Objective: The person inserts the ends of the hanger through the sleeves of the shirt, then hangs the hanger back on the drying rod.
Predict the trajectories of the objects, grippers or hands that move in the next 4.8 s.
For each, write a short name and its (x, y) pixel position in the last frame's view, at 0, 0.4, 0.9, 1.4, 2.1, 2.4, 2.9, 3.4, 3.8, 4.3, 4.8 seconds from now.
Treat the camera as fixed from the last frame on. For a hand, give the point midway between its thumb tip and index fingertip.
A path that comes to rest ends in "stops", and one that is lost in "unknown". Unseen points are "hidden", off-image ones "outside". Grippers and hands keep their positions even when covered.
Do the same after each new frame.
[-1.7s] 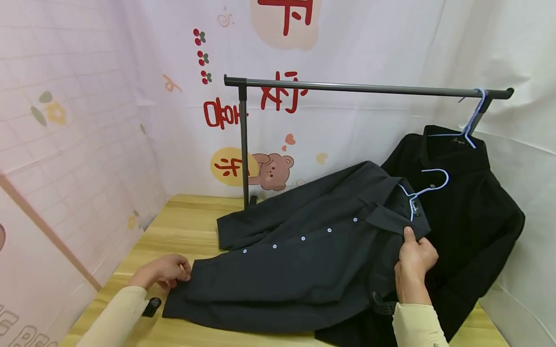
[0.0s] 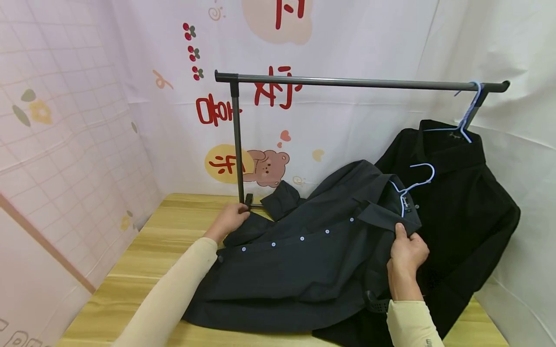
light blue hanger: (403, 194) (405, 193) (412, 194) (406, 192) (408, 194) (406, 193) (406, 192) (402, 190) (401, 189) (399, 188) (393, 183)
left hand: (249, 212) (239, 238) (215, 213) (218, 237) (190, 214) (221, 233) (214, 245) (189, 244) (199, 229) (223, 193) (242, 171)

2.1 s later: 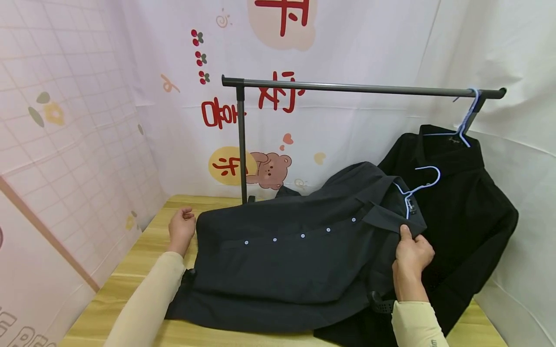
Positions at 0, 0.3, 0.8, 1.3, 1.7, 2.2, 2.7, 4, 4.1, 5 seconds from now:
dark gray button-up shirt: (307, 250) (307, 251) (305, 250) (305, 251) (305, 251) (305, 251) (305, 251) (291, 251) (290, 247) (270, 238)
light blue hanger: (408, 196) (406, 195) (406, 194) (402, 192) (401, 192) (399, 190) (393, 185) (325, 149) (318, 141) (280, 100)
left hand: (194, 214) (225, 234) (217, 245) (193, 243) (203, 229) (227, 194) (246, 172) stops
right hand: (405, 233) (403, 233) (403, 232) (400, 229) (399, 229) (398, 228) (394, 223) (329, 189) (323, 183) (284, 140)

